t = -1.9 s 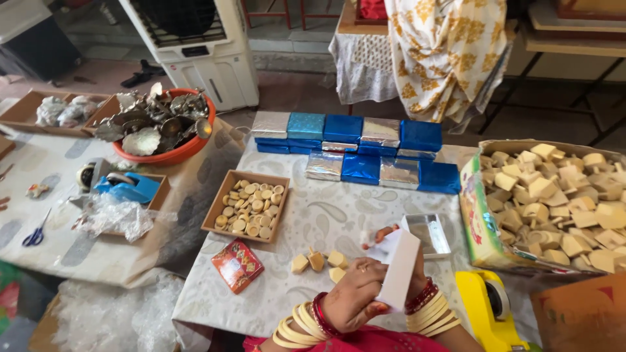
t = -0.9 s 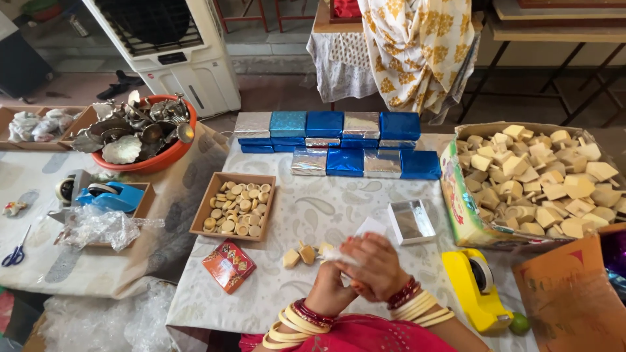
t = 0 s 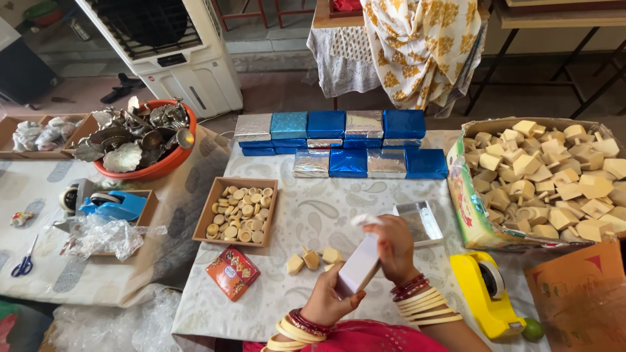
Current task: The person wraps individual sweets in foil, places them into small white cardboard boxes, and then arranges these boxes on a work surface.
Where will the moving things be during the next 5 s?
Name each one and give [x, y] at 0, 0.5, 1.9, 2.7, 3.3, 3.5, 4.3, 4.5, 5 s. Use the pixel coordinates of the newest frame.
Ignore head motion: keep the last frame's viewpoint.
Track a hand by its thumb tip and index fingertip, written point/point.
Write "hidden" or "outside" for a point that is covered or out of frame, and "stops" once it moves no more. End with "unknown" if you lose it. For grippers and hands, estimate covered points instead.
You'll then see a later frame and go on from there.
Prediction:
white cardboard box lid with clear window: [359, 265] [375, 256] [357, 266] [345, 263] [356, 271] [349, 267] [351, 272] [344, 257] [351, 271]
left hand: [364, 293]/[358, 273] [360, 285]/[358, 267] [333, 246]/[352, 230] [329, 252]/[339, 223] [337, 247]/[356, 231] [340, 248]/[346, 228] [343, 251]/[354, 239] [334, 242]/[342, 220] [338, 247]/[355, 237]
right hand: [382, 239]/[368, 227] [405, 237]/[391, 234] [358, 256]/[353, 247] [354, 245]/[352, 238] [358, 256]/[360, 254] [361, 245]/[359, 239] [364, 255]/[362, 245] [359, 278]/[353, 271] [360, 256]/[356, 247]

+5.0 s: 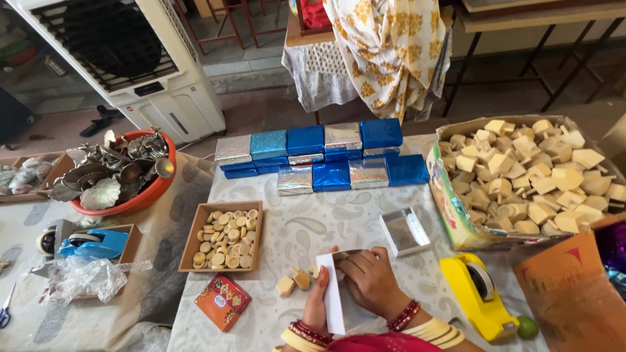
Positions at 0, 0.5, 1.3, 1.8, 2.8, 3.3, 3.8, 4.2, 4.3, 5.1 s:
white cardboard box lid with clear window: [338, 291] [333, 296] [328, 267] [335, 265] [364, 255] [351, 277] [334, 278] [345, 276] [348, 285] [350, 277]
small white wiping cloth: hidden hidden hidden hidden [399, 253] [351, 322] [356, 258] [336, 281] [366, 253] [379, 256]
left hand: [323, 268]/[341, 255] [316, 269]/[336, 259] [316, 250]/[332, 241] [330, 254]/[325, 228] [329, 272]/[322, 249] [319, 269]/[338, 265] [314, 280]/[325, 260] [324, 284]/[331, 262] [331, 289]/[342, 268] [337, 316]/[353, 282]
right hand: [346, 276]/[341, 266] [334, 285]/[331, 280] [330, 247]/[330, 243] [343, 281]/[339, 272] [390, 263]/[389, 244] [342, 325]/[329, 286] [352, 266]/[348, 234] [335, 285]/[323, 258] [355, 252]/[345, 238] [377, 232]/[357, 237]

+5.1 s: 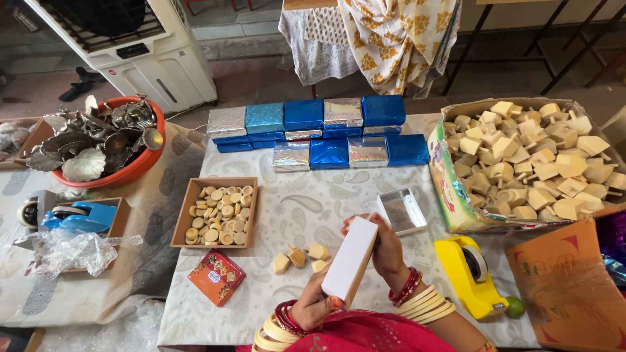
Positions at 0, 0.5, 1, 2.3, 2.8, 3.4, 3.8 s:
white cardboard box lid with clear window: [350, 262] [363, 265] [350, 263] [332, 258] [332, 261] [335, 265] [331, 258]
small white wiping cloth: [381, 242] [389, 244] [368, 244] [363, 278] [331, 273] hidden hidden
left hand: [337, 302]/[352, 267] [354, 303]/[355, 273] [355, 284]/[349, 265] [298, 252]/[329, 237] [297, 252]/[332, 239] [318, 257]/[339, 247] [325, 271]/[319, 225]
right hand: [379, 216]/[359, 221] [380, 233]/[377, 237] [357, 250]/[352, 236] [355, 278]/[358, 274] [344, 275]/[333, 264] [346, 249]/[343, 241] [340, 278]/[332, 267]

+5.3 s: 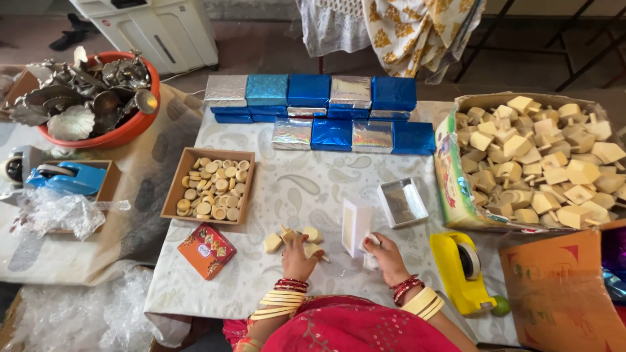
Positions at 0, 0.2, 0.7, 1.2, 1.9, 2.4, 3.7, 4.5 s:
white cardboard box lid with clear window: [356, 228] [351, 211] stops
small white wiping cloth: [371, 254] [358, 234] [331, 246] [325, 250] [341, 250] [351, 254] [340, 262] [350, 238]
pale wooden spinning top: [313, 251] [313, 251] [325, 257] [327, 251] [330, 241] [331, 247] [323, 258] [325, 248]
left hand: [321, 250]/[305, 236] [321, 267]/[306, 244] [328, 268]/[319, 245] [322, 249]/[323, 239] [326, 251]/[325, 235] [330, 258]/[328, 239] [317, 260]/[320, 250] [323, 253]/[323, 235]
right hand: [367, 239]/[363, 237] [356, 234]/[358, 229] [331, 251]/[330, 240] [336, 263]/[327, 246] [346, 257]/[344, 250] [351, 255]/[350, 248] [346, 266]/[343, 260] [355, 247]/[357, 239]

